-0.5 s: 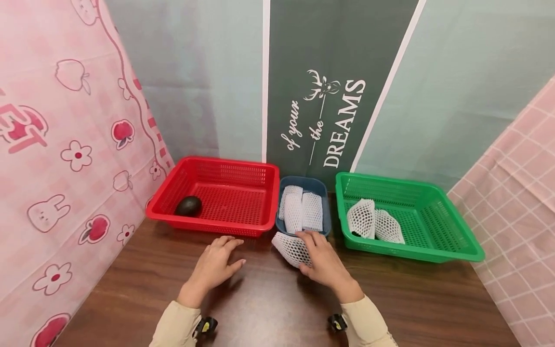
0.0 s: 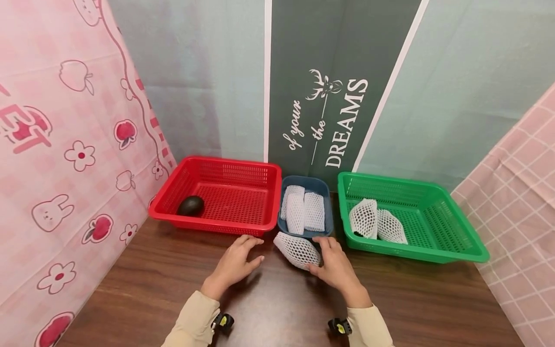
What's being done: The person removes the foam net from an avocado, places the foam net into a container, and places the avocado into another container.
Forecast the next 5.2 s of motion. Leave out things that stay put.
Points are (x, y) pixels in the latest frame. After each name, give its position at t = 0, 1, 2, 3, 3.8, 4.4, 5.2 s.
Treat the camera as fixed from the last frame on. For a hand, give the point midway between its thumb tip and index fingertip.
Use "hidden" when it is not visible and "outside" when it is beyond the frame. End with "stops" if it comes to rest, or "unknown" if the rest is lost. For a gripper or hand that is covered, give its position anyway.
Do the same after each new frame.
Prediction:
dark green avocado: (300, 253) (301, 253) (298, 254) (293, 257) (290, 255) (285, 258) (285, 255)
left hand: (267, 253) (275, 246) (283, 260) (286, 260) (286, 257) (285, 262) (284, 258)
right hand: (318, 256) (320, 257) (319, 258) (321, 262) (328, 264) (329, 267) (325, 259)

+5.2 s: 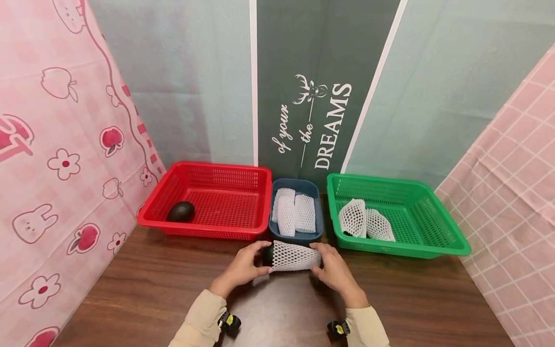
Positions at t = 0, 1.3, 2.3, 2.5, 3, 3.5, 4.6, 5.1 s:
dark green avocado: (277, 256) (275, 261) (261, 263) (260, 262) (248, 255) (237, 251) (221, 241) (218, 226)
white foam net: (294, 257) (291, 263) (300, 263) (301, 260) (312, 237) (313, 212) (303, 204) (305, 205)
left hand: (275, 260) (281, 262) (267, 267) (266, 265) (254, 259) (243, 255) (226, 243) (221, 228)
right hand: (316, 260) (305, 264) (319, 264) (321, 261) (326, 234) (328, 209) (304, 212) (287, 216)

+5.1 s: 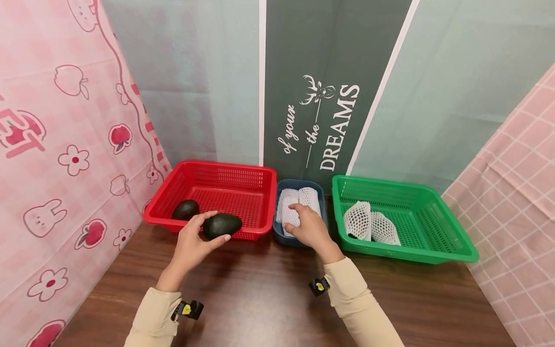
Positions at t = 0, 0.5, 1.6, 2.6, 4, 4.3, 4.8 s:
dark green avocado: (223, 226) (224, 214) (233, 209) stops
left hand: (226, 227) (227, 215) (240, 222) (266, 229) (295, 242) (298, 248) (298, 261)
right hand: (292, 217) (277, 220) (284, 228) (316, 230) (354, 217) stops

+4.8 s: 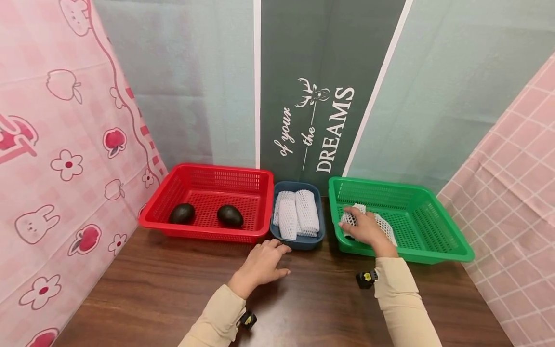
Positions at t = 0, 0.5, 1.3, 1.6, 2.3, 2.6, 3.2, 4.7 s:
dark green avocado: (351, 223) (351, 222) (352, 214) (351, 213) (335, 226) (327, 233) (309, 243) (286, 260)
white foam net: (350, 220) (351, 220) (352, 210) (351, 209) (334, 222) (325, 229) (308, 240) (283, 259)
left hand: (295, 264) (290, 267) (290, 258) (282, 258) (261, 263) (254, 264) (244, 265) (225, 265)
right hand: (350, 218) (352, 217) (355, 210) (353, 210) (338, 225) (328, 235) (312, 246) (293, 265)

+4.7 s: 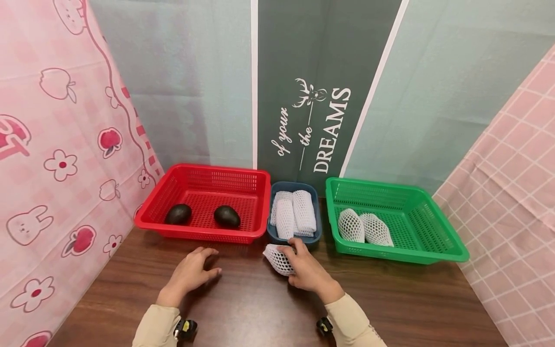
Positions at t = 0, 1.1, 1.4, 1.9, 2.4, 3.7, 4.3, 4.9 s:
dark green avocado: (284, 260) (285, 263) (285, 268) (290, 272) (289, 280) (287, 276) (284, 276) (279, 276)
white foam net: (280, 259) (281, 262) (281, 268) (286, 271) (284, 282) (284, 276) stops
left hand: (222, 266) (232, 265) (248, 270) (261, 267) (266, 266) (265, 275) (271, 282) (273, 284)
right hand: (290, 265) (294, 260) (298, 265) (303, 272) (308, 276) (308, 280) stops

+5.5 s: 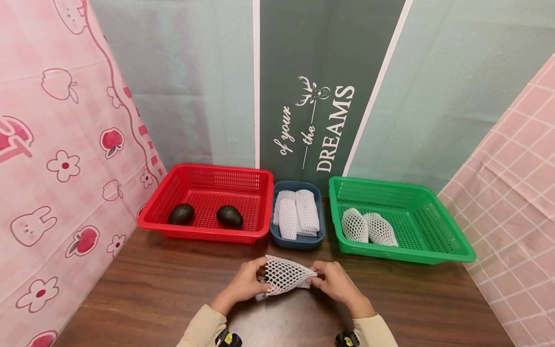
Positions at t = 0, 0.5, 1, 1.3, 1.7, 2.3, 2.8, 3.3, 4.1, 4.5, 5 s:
dark green avocado: (278, 275) (277, 273) (274, 272) (274, 273) (274, 273) (276, 274) (275, 274) (272, 273) (260, 269) (259, 267) (248, 262)
white foam net: (287, 275) (289, 273) (291, 273) (291, 273) (293, 274) (289, 276) (288, 275) (290, 274) (303, 272) (304, 267) (311, 246)
left hand: (276, 281) (276, 277) (275, 277) (275, 277) (273, 274) (278, 275) (278, 275) (276, 276) (262, 274) (259, 272) (247, 267)
right hand: (316, 283) (318, 283) (321, 284) (321, 285) (314, 276) (299, 277) (301, 278) (308, 277) (324, 274) (326, 270) (329, 248)

